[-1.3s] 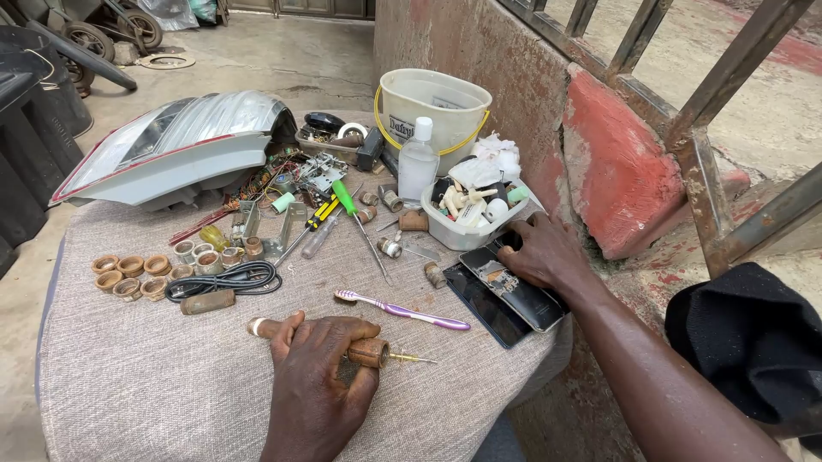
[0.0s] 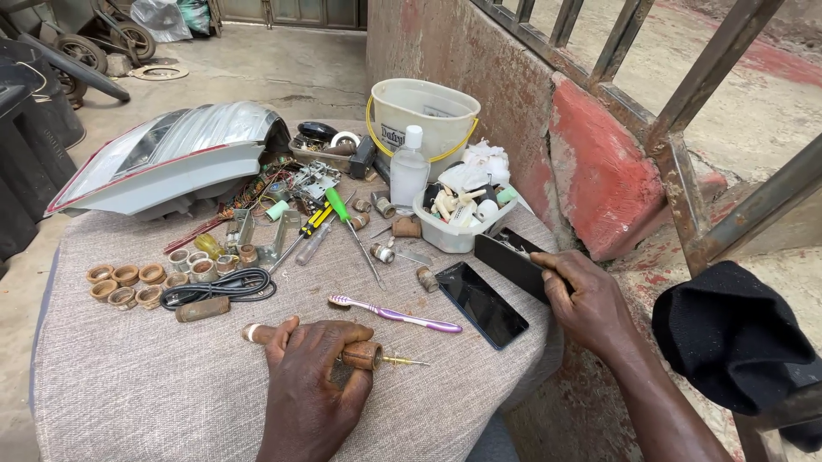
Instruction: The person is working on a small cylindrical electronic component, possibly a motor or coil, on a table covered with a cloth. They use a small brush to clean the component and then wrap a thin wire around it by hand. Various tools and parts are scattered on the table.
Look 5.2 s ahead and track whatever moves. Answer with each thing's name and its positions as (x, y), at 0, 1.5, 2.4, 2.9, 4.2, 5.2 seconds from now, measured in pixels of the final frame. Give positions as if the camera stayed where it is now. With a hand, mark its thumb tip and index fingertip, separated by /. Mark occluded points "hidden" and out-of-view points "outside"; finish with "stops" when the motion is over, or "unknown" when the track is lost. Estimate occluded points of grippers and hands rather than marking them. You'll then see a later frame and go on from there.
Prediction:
rusty metal pipe with coupling: (312, 345) (313, 342) (316, 341) (315, 345) (328, 352) (330, 346)
thin brass pick: (402, 361) (403, 359) (404, 357) (419, 345) hidden (428, 348)
stack of black phones: (516, 263) (525, 235) (533, 221) stops
left hand: (368, 360)/(372, 342) (366, 365)/(371, 340) (368, 359)/(371, 335) (364, 359)/(367, 342) (376, 381)/(388, 372) (370, 371)/(373, 357)
right hand: (548, 275)/(533, 255) (541, 240)/(546, 236) (445, 328)/(438, 308) (423, 354)/(427, 349) (401, 381)/(392, 370) (438, 341)/(422, 358)

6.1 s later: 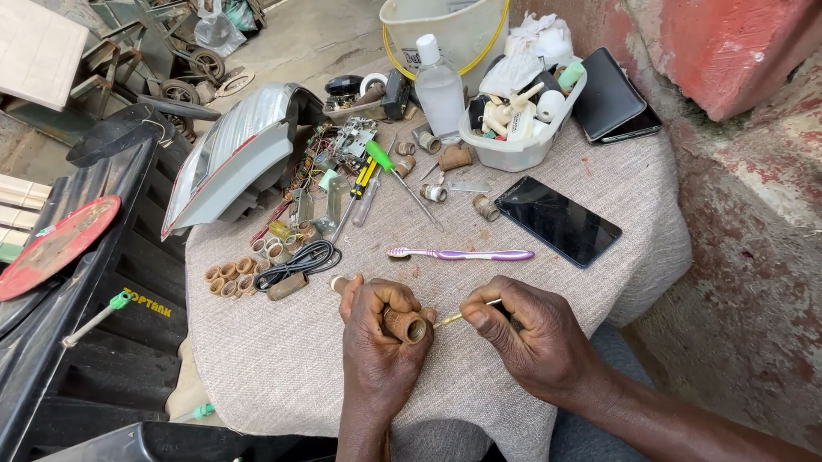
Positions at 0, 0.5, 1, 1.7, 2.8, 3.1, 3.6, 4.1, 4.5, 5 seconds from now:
rusty metal pipe with coupling: (380, 309) (387, 307) (387, 309) (356, 312) (283, 315) (291, 319) (291, 296) (312, 308) (310, 305) (306, 303)
thin brass pick: (467, 313) (458, 321) (448, 330) (479, 310) (477, 316) (477, 316) (466, 322) (460, 326) hidden hidden
purple and white toothbrush: (460, 254) (460, 254) (460, 254) (460, 254) (460, 254) (460, 254) (460, 254) (460, 254) (452, 257) (465, 209)
left hand: (432, 311)/(407, 313) (457, 320)/(426, 323) (453, 316)/(421, 321) (405, 292)/(385, 284) (348, 319)/(348, 293) (359, 318)/(360, 305) (347, 324)/(345, 315) (312, 317)/(312, 289) (316, 312)/(314, 284) (320, 310)/(321, 284)
right hand: (470, 312)/(466, 313) (448, 344)/(441, 333) (453, 339)/(450, 324) (489, 304)/(480, 316) (484, 310)/(477, 318) (484, 312)/(476, 319) (471, 316)/(465, 323) (463, 333)/(455, 323) (458, 274)/(456, 264) (466, 224)/(467, 217)

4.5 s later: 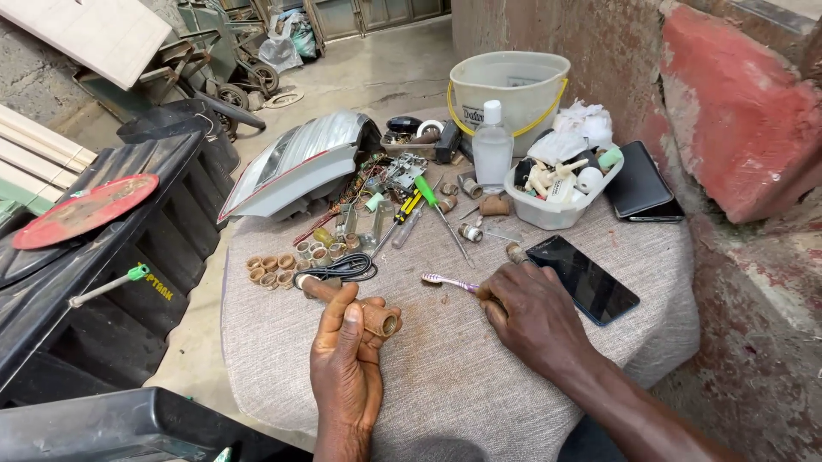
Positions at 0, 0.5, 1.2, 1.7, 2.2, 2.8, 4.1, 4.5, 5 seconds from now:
rusty metal pipe with coupling: (349, 304) (346, 302) (363, 304) (133, 355) outside outside hidden (274, 349) (250, 339)
purple and white toothbrush: (478, 290) (494, 251) (502, 261) stops
wide paintbrush: hidden hidden outside outside outside outside hidden (366, 426) (351, 338)
left hand: (355, 311)/(354, 287) (359, 310)/(361, 288) (403, 339)/(407, 310) (153, 411)/(182, 394) outside outside unknown
right hand: (483, 306)/(482, 297) (496, 264)/(498, 258) (481, 276)/(486, 281) unknown

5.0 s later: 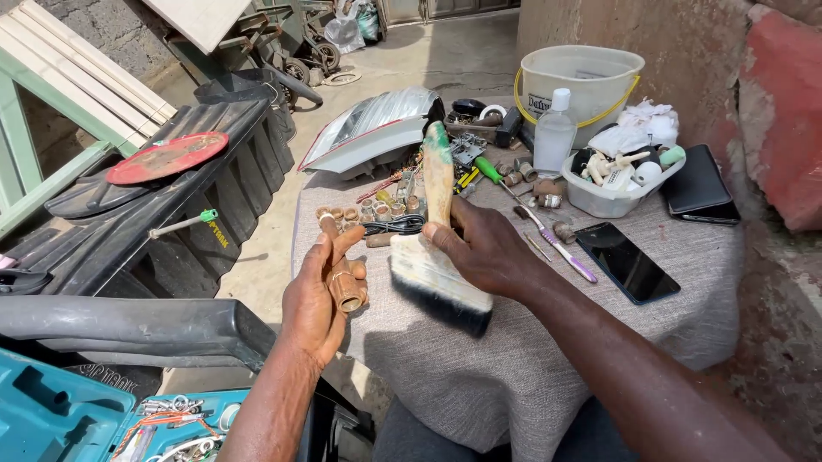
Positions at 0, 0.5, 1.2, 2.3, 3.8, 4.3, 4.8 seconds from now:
rusty metal pipe with coupling: (338, 263) (304, 271) (319, 265) (452, 252) (442, 257) (445, 259) (438, 260)
small threaded metal pipe fitting: (564, 232) (564, 232) (564, 232) (559, 223) (511, 282) (525, 273) (511, 283)
left hand: (319, 238)/(357, 231) (287, 250)/(311, 234) (332, 267)/(344, 240) (477, 262)/(477, 222) (475, 254)/(453, 229) (479, 255)/(457, 230) (472, 253)/(450, 229)
right hand: (440, 224)/(446, 213) (452, 293)/(454, 269) (447, 222)/(447, 225) (552, 221)/(554, 211) (508, 292)/(508, 261) (522, 289)/(522, 259) (514, 294)/(517, 271)

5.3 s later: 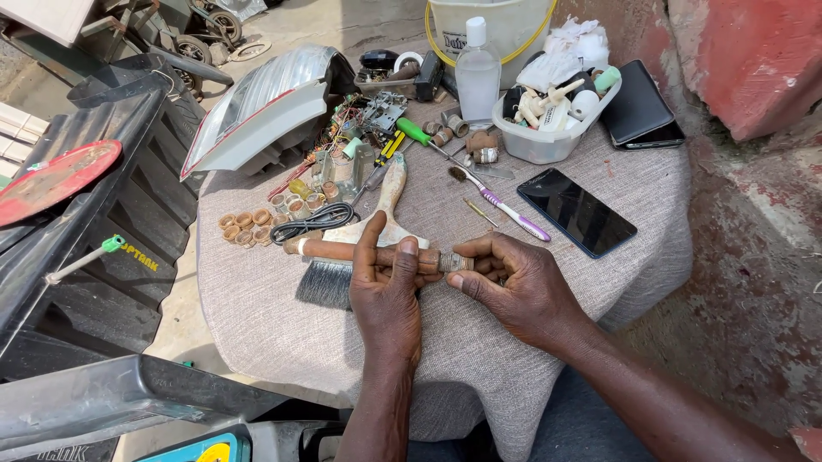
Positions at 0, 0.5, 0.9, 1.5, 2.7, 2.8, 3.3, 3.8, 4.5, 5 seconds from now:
left hand: (403, 241)/(377, 215) (411, 244)/(390, 220) (407, 244)/(385, 221) (404, 248)/(388, 227) (411, 253)/(391, 222) (407, 253)/(388, 222) (398, 252)/(382, 227) (401, 250)/(385, 231) (407, 252)/(394, 234) (423, 258)/(409, 236)
right hand: (455, 276)/(458, 251) (468, 244)/(463, 267) (456, 270)/(454, 248) (455, 269)/(456, 247) (466, 257)/(459, 269) (459, 261)/(451, 255) (453, 280)/(443, 242) (456, 278)/(444, 245) (457, 272)/(465, 262) (466, 250)/(475, 288)

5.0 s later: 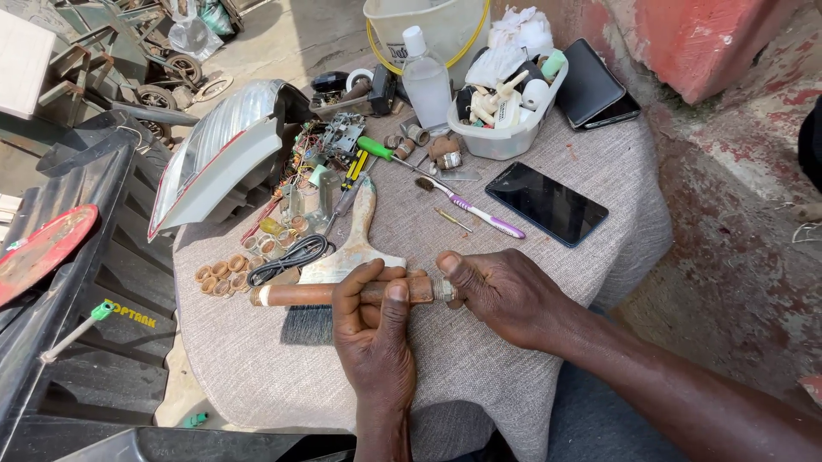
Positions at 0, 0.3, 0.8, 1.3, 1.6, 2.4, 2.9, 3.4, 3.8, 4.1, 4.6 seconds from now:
rusty metal pipe with coupling: (342, 294) (344, 293) (345, 292) (346, 294) (344, 294) (341, 295) (344, 293) (347, 292) (337, 295) (347, 269) (379, 263)
small threaded metal pipe fitting: (446, 290) (447, 288) (442, 289) (440, 290) (440, 292) (442, 296) (448, 302) (451, 296) (443, 292) (456, 281) (472, 285)
left hand: (397, 285)/(380, 264) (396, 287)/(380, 268) (394, 287)/(378, 269) (398, 291)/(381, 270) (394, 290)/(379, 272) (390, 297)/(378, 280) (394, 298)/(382, 282) (400, 292)/(391, 279) (395, 293)/(388, 277) (368, 291)/(371, 285) (344, 267)/(362, 246)
right hand: (439, 268)/(457, 303) (442, 271)/(456, 304) (440, 282)/(467, 309) (440, 281)/(463, 315) (440, 277)/(444, 312) (442, 270)/(468, 331) (444, 272)/(463, 334) (447, 272)/(467, 321) (445, 311)/(452, 294) (444, 299)/(469, 287) (460, 287)/(482, 298)

